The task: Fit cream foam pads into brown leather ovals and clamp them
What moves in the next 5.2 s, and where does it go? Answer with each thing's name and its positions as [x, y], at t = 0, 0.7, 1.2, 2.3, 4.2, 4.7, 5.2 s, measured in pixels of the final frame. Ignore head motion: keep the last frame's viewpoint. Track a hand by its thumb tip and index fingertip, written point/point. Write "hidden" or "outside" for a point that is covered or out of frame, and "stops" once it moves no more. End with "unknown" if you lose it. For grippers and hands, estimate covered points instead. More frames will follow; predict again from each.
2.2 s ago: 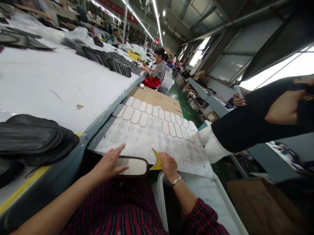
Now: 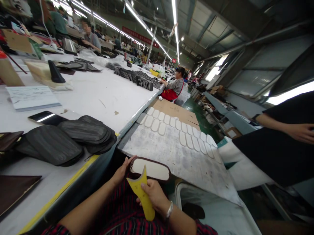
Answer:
yellow forked plastic tool: [143, 194] [127, 190] [145, 190] [188, 167] stops
flat brown leather oval: hidden hidden hidden hidden [90, 132] [122, 108] [153, 180]
left hand: [128, 157]/[136, 156] [145, 155]/[142, 160] [130, 155]/[138, 157] [133, 163]/[134, 158] [99, 131]/[96, 134] [116, 131]/[111, 128] [134, 167]/[130, 175]
right hand: [142, 182]/[141, 187] [134, 174]/[130, 182] [152, 181]/[146, 185] [178, 165]/[172, 164] unknown

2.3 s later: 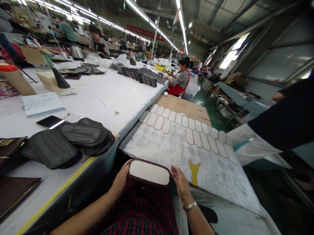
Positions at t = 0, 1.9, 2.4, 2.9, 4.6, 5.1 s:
flat brown leather oval: hidden [82, 134] [106, 109] [146, 185] [148, 168] [147, 169]
left hand: [127, 165]/[131, 159] [91, 133]/[88, 136] [99, 134]/[96, 130] [125, 171]/[121, 178] [132, 162]/[125, 170] unknown

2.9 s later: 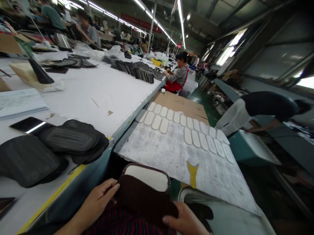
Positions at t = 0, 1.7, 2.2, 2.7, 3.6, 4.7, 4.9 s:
flat brown leather oval: [145, 201] [146, 177] [145, 178] [146, 177] [146, 179] [149, 177] [149, 175]
left hand: [120, 185]/[116, 194] [129, 172]/[120, 181] unknown
right hand: [164, 219]/[164, 219] [168, 181]/[170, 189] [170, 180]/[172, 190] [170, 180]/[172, 190] [170, 186]/[173, 194] [172, 182]/[173, 188] [170, 181]/[172, 187]

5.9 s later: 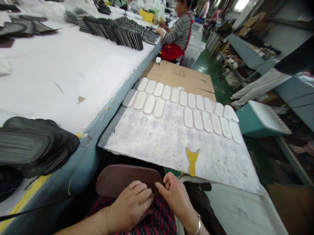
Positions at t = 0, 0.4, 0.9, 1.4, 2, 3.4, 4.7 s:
flat brown leather oval: [129, 182] [123, 183] [122, 184] [121, 185] [120, 182] [119, 182] [126, 184]
left hand: [148, 207]/[154, 198] [92, 180]/[95, 175] [102, 180]/[93, 187] [98, 179]/[88, 188] [95, 175]/[91, 187] [98, 177]/[93, 183] [113, 181]/[111, 159]
right hand: [159, 182]/[163, 184] [134, 190]/[134, 172] [126, 202]/[134, 168] [125, 205]/[136, 168] [125, 199]/[135, 168] [107, 198]/[115, 168] [128, 198]/[121, 189]

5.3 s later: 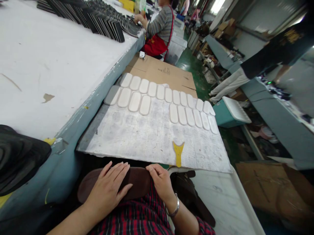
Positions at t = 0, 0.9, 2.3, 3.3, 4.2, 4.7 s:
flat brown leather oval: [115, 184] [115, 185] [118, 185] [117, 186] [109, 189] [110, 190]
left hand: [129, 184]/[130, 167] [130, 183]/[138, 169] [138, 188]/[145, 175] [81, 193]/[82, 174] [76, 196]/[85, 177] [76, 193]/[90, 177]
right hand: [152, 168]/[146, 171] [142, 185]/[142, 190] [149, 179]/[151, 185] [130, 210]/[137, 176] [80, 228]/[82, 185] [80, 231]/[70, 207]

